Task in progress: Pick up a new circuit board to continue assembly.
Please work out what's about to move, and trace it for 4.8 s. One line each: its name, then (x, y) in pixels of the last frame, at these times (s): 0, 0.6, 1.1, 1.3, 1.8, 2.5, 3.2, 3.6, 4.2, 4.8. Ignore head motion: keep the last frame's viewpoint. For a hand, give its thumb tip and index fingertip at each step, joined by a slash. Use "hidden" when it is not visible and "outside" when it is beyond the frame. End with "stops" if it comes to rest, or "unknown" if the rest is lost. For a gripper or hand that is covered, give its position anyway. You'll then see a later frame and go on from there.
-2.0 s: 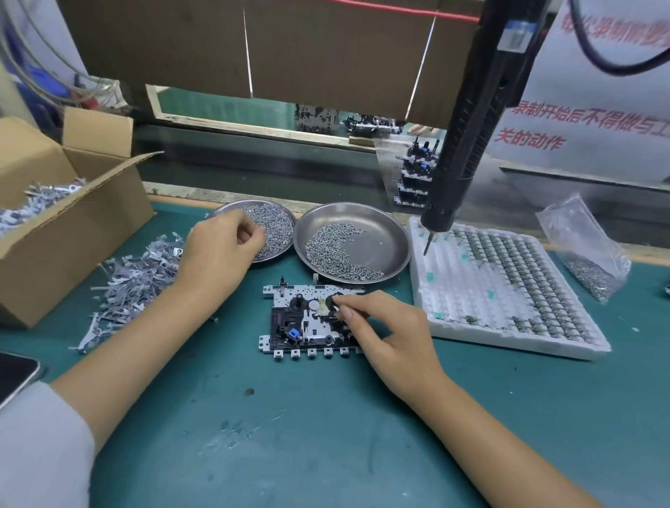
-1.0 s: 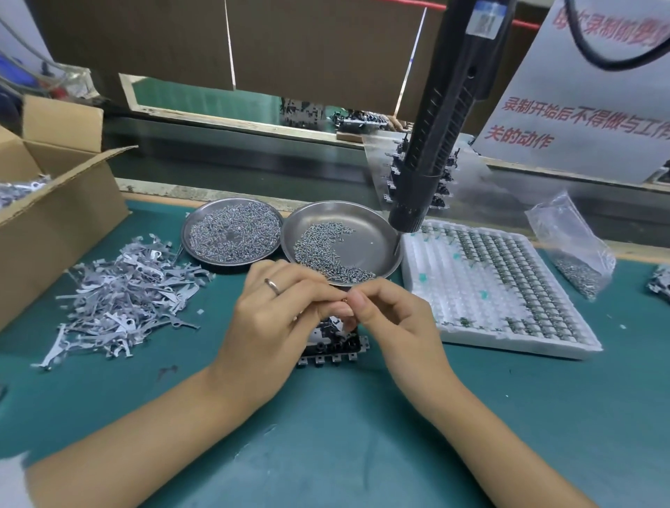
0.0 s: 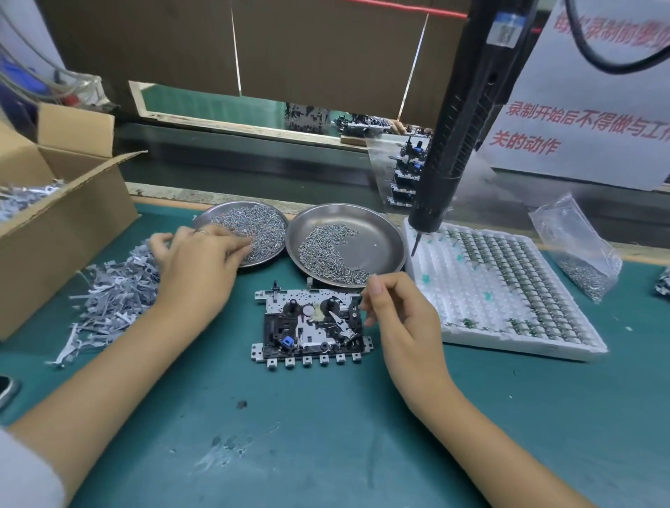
left hand: (246, 237)/(249, 236) (344, 290)/(350, 283) (290, 246)/(289, 236) (305, 261)/(303, 249) (323, 277)/(318, 264) (337, 290)/(337, 280) (340, 291)/(340, 276) (329, 280)/(332, 254) (319, 272)/(322, 257) (336, 292)/(346, 278)
right hand: (370, 279)/(363, 303) (356, 279)/(349, 303) (319, 263)/(315, 257) (325, 255)/(321, 254) (343, 251)/(340, 255) (344, 271)/(333, 279) (340, 277)/(333, 274) (375, 270)/(368, 281) (533, 284)/(492, 264) (358, 299)/(353, 287)

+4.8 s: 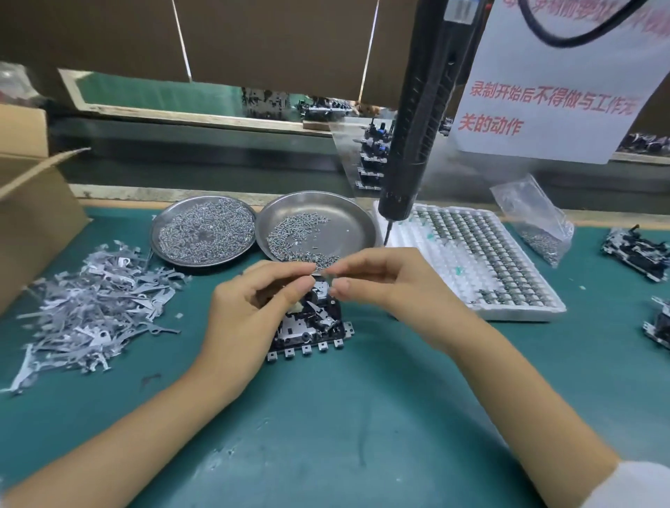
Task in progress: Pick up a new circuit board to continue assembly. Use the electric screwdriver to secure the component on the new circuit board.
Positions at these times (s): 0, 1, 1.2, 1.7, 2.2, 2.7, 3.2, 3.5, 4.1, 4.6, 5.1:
black electric screwdriver: (429, 92) (429, 92) (429, 92) (429, 92) (429, 92) (429, 92) (429, 92) (415, 79) (364, 134) (350, 154) (349, 158)
small green and silver component: (326, 277) (321, 282) (317, 281) (302, 301) (288, 333) (286, 336) (296, 328) stops
left hand: (312, 282)/(321, 267) (316, 287)/(322, 273) (319, 286)/(321, 270) (297, 294)/(301, 269) (256, 273)/(268, 272) (289, 344)/(293, 311) (297, 344)/(300, 317) (299, 341)/(299, 325) stops
right hand: (335, 287)/(328, 275) (325, 284)/(318, 267) (322, 286)/(313, 266) (310, 307)/(300, 294) (293, 335)/(288, 330) (296, 339)/(287, 327) (313, 314)/(297, 305) (371, 164)/(438, 107) (303, 180)/(328, 181) (291, 194)/(314, 194) (290, 196)/(315, 198)

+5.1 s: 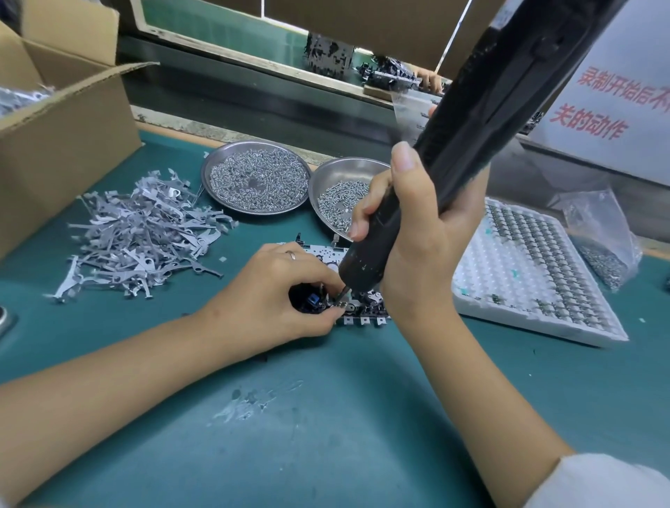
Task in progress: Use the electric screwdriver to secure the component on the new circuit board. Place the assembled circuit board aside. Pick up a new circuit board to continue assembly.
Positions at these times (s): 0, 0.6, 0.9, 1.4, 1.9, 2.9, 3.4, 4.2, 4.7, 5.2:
black and silver circuit board assembly: (335, 286) (335, 286) (335, 286) (335, 286) (348, 324) outside outside outside hidden hidden
black and silver circuit board assembly: (458, 116) (458, 116) (458, 116) (458, 116) (458, 116) (458, 116) (427, 119) (359, 127) (324, 299) (329, 281)
black electric screwdriver: (482, 113) (488, 119) (481, 118) (526, 83) (526, 83) (510, 11) (534, 21) (571, 36) (594, 42) (594, 42)
left hand: (346, 311)/(345, 295) (344, 310)/(345, 295) (342, 311)/(348, 291) (347, 291)/(354, 266) (278, 201)/(303, 201) (407, 140)/(408, 142) unknown
right hand: (388, 149)/(414, 158) (392, 148)/(421, 157) (402, 152)/(427, 162) (487, 199)/(527, 172) (297, 368)/(308, 349) (397, 240)/(395, 207) unknown

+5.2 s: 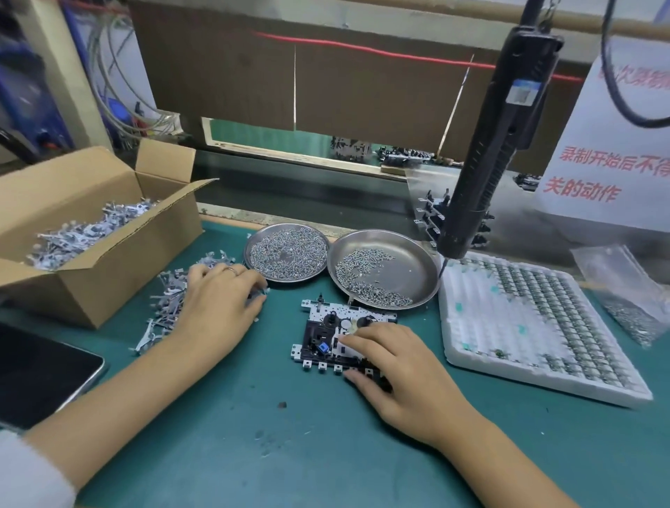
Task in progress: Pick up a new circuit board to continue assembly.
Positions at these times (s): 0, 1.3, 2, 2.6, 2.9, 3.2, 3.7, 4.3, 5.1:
left hand: (266, 287)/(266, 280) (353, 330)/(353, 328) (354, 336)/(348, 339) (349, 331)/(350, 338) (350, 333)/(350, 340) (348, 336)/(349, 339) (348, 343)/(350, 335) (350, 343)/(354, 334) (345, 346)/(352, 339)
right hand: (348, 370)/(342, 337) (367, 340)/(357, 333) (366, 342)/(356, 325) (365, 343)/(352, 330) (363, 342)/(353, 330) (354, 355)/(345, 329) (353, 358)/(347, 330) (367, 350)/(353, 339) (367, 355)/(364, 353)

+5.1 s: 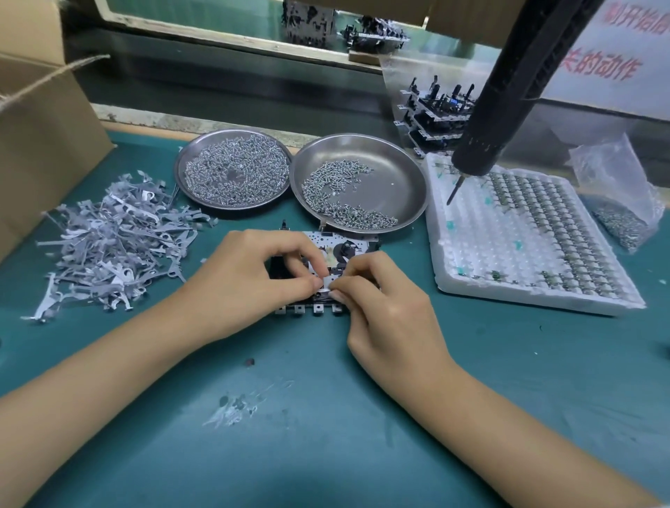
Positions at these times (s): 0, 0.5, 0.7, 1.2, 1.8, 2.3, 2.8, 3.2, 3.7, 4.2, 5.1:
flat silver metal lever: (329, 281) (350, 264) (351, 264) (353, 267) (354, 264) (357, 270) stops
left hand: (320, 284)/(328, 276) (328, 287)/(337, 264) (331, 290)/(340, 264) (258, 180)/(260, 160) (241, 161)/(245, 164) (300, 183)/(307, 182) (371, 231)/(383, 237) (383, 234)/(383, 238) (375, 228)/(374, 235) (375, 224)/(378, 236) (259, 169)/(257, 175)
right hand: (347, 291)/(343, 288) (357, 261)/(351, 266) (358, 258)/(350, 261) (361, 253)/(349, 250) (361, 250)/(348, 246) (366, 241)/(356, 237) (371, 243)/(360, 250) (377, 241)/(361, 253) (378, 239)/(360, 255) (381, 234)/(358, 250) (384, 232)/(370, 244)

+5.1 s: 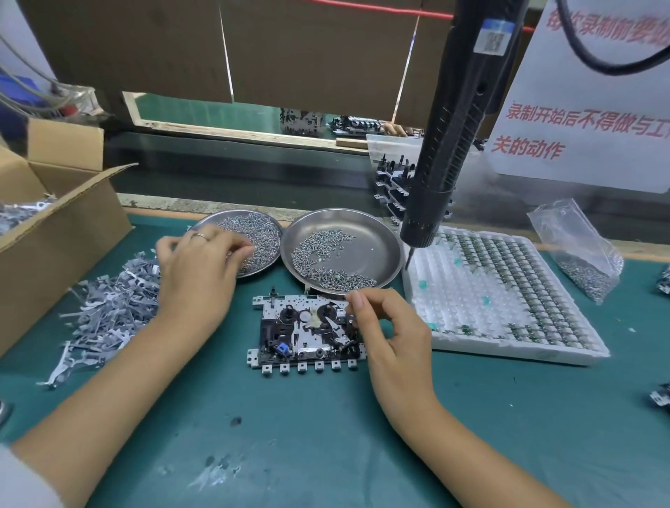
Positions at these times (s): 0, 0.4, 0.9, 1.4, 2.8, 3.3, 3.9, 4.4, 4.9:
left hand: (252, 245)/(251, 249) (342, 311)/(349, 291) (301, 278)/(304, 273) (310, 292)/(308, 275) (336, 311)/(329, 285) (314, 295)/(326, 287) (304, 284)/(307, 269) (328, 309)/(327, 289) (336, 317)/(336, 299)
right hand: (355, 296)/(344, 306) (344, 300)/(330, 318) (342, 275)/(341, 256) (349, 271)/(341, 258) (336, 310)/(336, 283) (456, 281)/(447, 272) (528, 274)/(499, 271) (352, 314)/(348, 297) (342, 321)/(338, 302)

